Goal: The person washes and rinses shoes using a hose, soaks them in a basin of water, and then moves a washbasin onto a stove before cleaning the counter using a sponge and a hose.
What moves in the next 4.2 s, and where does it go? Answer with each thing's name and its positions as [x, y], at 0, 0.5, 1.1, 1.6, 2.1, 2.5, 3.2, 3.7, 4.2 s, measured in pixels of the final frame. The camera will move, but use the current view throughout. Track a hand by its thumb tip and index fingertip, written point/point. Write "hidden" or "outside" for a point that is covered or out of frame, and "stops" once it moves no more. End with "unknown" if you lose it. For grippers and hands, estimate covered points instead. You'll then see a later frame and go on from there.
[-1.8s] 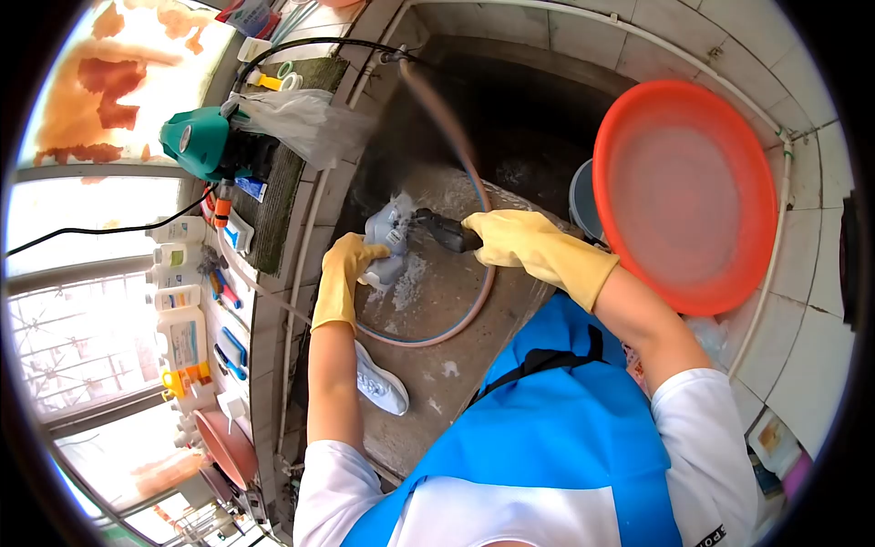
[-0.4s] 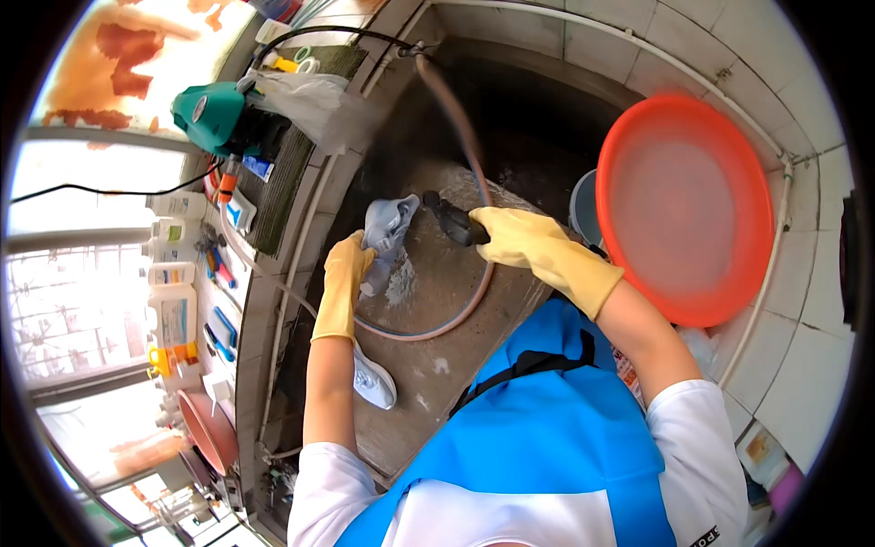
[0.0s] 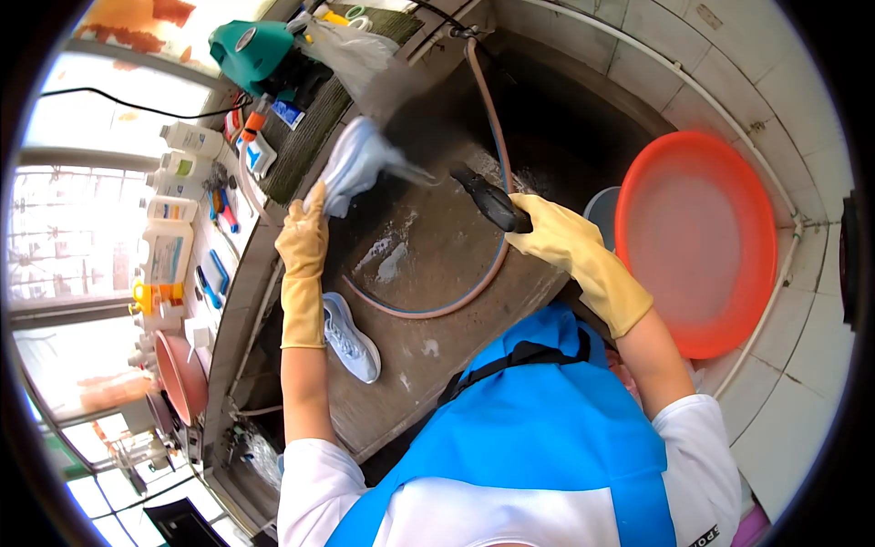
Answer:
light blue sneaker: [355, 161] [380, 249] [372, 244] stops
orange hose with blue stripe: [495, 267] [495, 267] [495, 267] [495, 267] [495, 267] [495, 267] [495, 267] [495, 267] [469, 248]
left hand: [317, 215]/[320, 183] [364, 271]/[367, 268] [382, 310]/[381, 309] [389, 302]/[386, 294] [395, 302]/[396, 297] [372, 297]/[376, 290] [337, 327]/[339, 320] [371, 290]/[348, 290] [393, 323]/[366, 316]

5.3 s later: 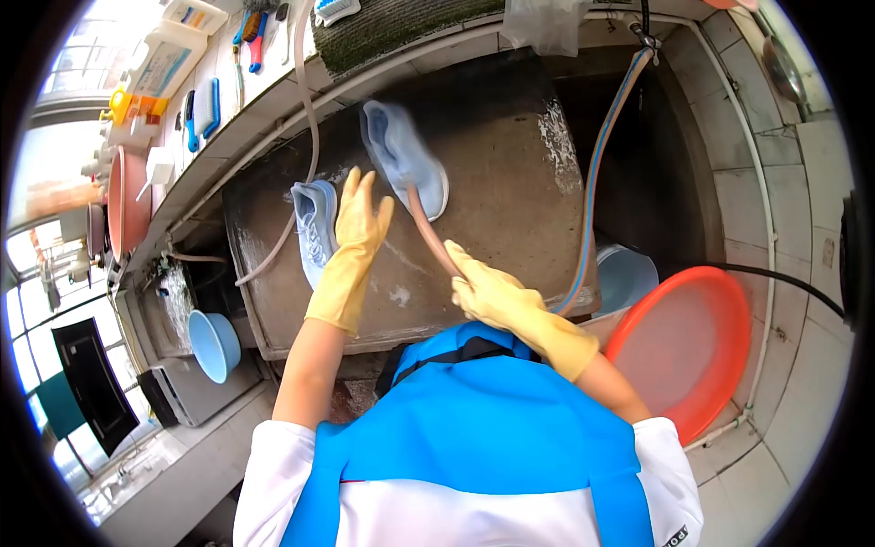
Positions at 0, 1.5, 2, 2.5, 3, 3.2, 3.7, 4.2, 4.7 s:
light blue sneaker: [405, 159] [430, 169] [431, 170] [435, 172] [436, 197] [430, 197] [432, 182] [440, 173] [416, 143]
orange hose with blue stripe: [561, 306] [561, 311] [558, 316] [558, 311] [538, 334] [548, 330] [549, 316] [562, 303] [555, 313]
left hand: [391, 200]/[369, 172] [415, 166]/[410, 175] [391, 176]/[395, 174] [391, 163]/[407, 170] [439, 232]/[428, 223] [439, 222]/[430, 216] [436, 191]/[432, 188] [398, 174]/[411, 183] [421, 112]/[445, 109]
right hand: [457, 284]/[455, 254] [517, 291]/[504, 253] [501, 296]/[485, 259] [511, 278]/[500, 246] [455, 319]/[454, 281] [476, 308]/[482, 277] [475, 289]/[476, 256] [525, 272]/[524, 238] [534, 284]/[520, 244]

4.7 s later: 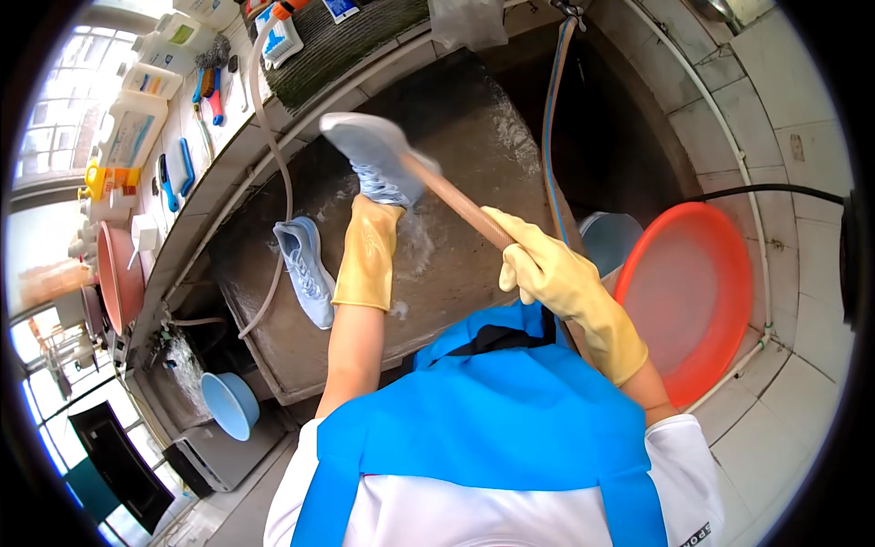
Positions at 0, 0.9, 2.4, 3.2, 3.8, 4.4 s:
light blue sneaker: [379, 157] [341, 160] [387, 161] [352, 137] [407, 109] [427, 162]
orange hose with blue stripe: [550, 284] [529, 295] [522, 294] [532, 298] [541, 292] [504, 283]
left hand: [376, 126]/[398, 120] [353, 149]/[364, 134] [393, 168]/[391, 164] [369, 118]/[375, 114] [379, 134]/[385, 133] [282, 265]/[284, 242]
right hand: [514, 249]/[493, 218] [501, 275]/[483, 234] [494, 266]/[479, 231] [511, 269]/[485, 224] [522, 273]/[504, 238] [495, 274]/[479, 244]

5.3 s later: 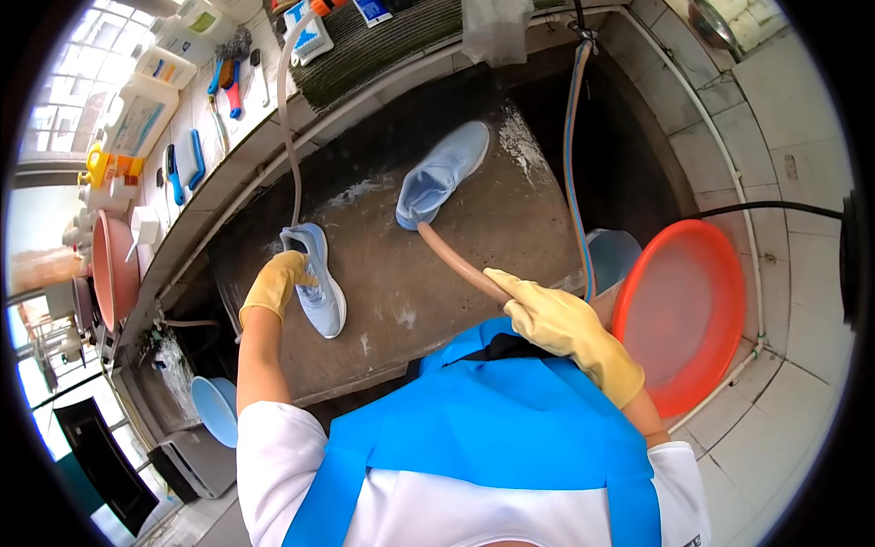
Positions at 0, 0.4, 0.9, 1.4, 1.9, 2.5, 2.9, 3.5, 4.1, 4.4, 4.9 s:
light blue sneaker: [316, 279] [327, 268] [366, 269] [349, 298] [357, 286] [347, 274] [334, 247] [332, 242] [287, 241] [282, 234] [256, 241]
orange hose with blue stripe: [540, 315] [550, 321] [506, 336] [466, 373] [440, 371] [435, 378] [422, 363] [430, 320] [456, 345] [412, 342] [467, 342]
left hand: [310, 287]/[303, 272] [314, 265]/[297, 268] [349, 276]/[348, 271] [373, 297]/[375, 282] [390, 290]/[379, 277] [335, 268]/[344, 265] [307, 266]/[335, 255] [296, 266]/[334, 261] [342, 235]/[338, 239] [338, 217]/[337, 231] [287, 214]/[304, 220]
right hand: [517, 303]/[498, 270] [522, 306]/[505, 278] [472, 329]/[451, 305] [428, 364]/[419, 332] [408, 365]/[410, 334] [401, 369]/[394, 339] [386, 355]/[378, 326] [388, 304]/[379, 273] [415, 328]/[405, 302] [375, 331]/[351, 299] [436, 323]/[416, 290]

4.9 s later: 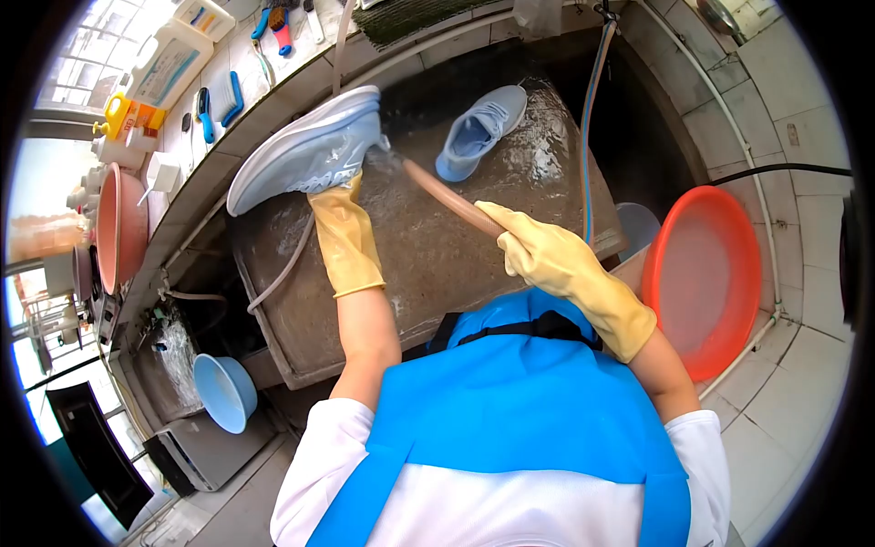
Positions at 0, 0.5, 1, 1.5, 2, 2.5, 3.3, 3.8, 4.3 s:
light blue sneaker: [309, 155] [323, 164] [322, 162] [335, 159] [319, 161] [312, 166] [337, 175] [332, 145] [371, 163]
orange hose with blue stripe: [540, 257] [510, 247] [528, 256] [534, 262] [547, 259] [539, 267] [475, 303] [525, 269] [483, 279]
left hand: [339, 140]/[356, 148] [335, 146]/[354, 152] [333, 149]/[354, 151] [330, 153]/[352, 151] [324, 152]/[349, 148] [320, 162]/[345, 153] [321, 173]/[348, 160] [322, 175]/[349, 159] [397, 168]/[380, 161]
right hand: [508, 237]/[486, 205] [472, 240]/[455, 191] [489, 240]/[473, 202] [496, 251]/[479, 210] [517, 238]/[497, 204] [514, 252]/[492, 213] [438, 301]/[395, 254] [492, 255]/[460, 220] [439, 269]/[424, 232]

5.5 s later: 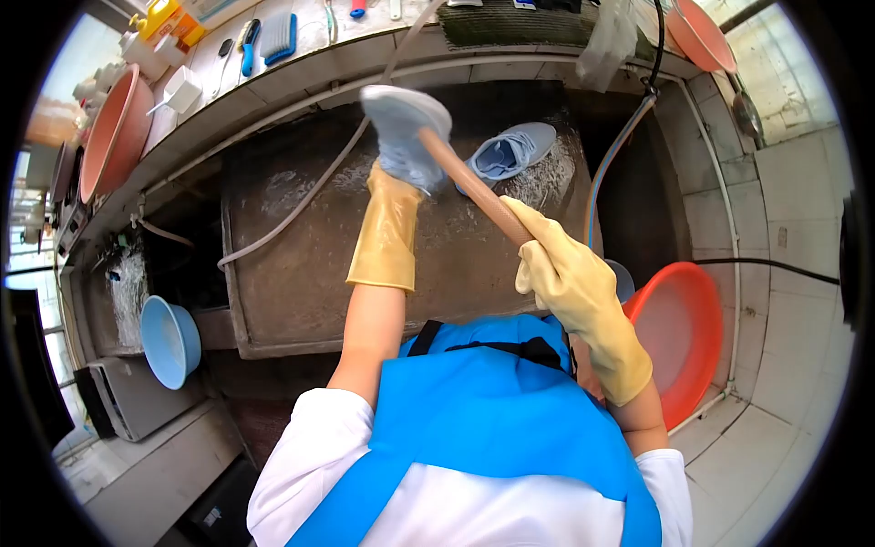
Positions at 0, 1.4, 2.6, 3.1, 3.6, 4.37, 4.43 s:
light blue sneaker: [407, 134] [424, 177] [421, 179] [419, 174] [425, 166] [420, 178] [420, 178]
orange hose with blue stripe: [558, 273] [543, 293] [537, 278] [542, 277] [592, 259] [608, 240] [610, 236]
left hand: [426, 135]/[428, 118] [362, 142]/[386, 149] [405, 195]/[390, 212] [424, 228]/[421, 224] [449, 204]/[440, 202] [496, 138]/[505, 146] [492, 136]/[503, 146]
right hand: [531, 248]/[515, 205] [514, 276]/[498, 256] [511, 262]/[496, 249] [513, 263]/[497, 249] [578, 243]/[562, 226] [596, 224]/[585, 205] [599, 221]/[589, 202]

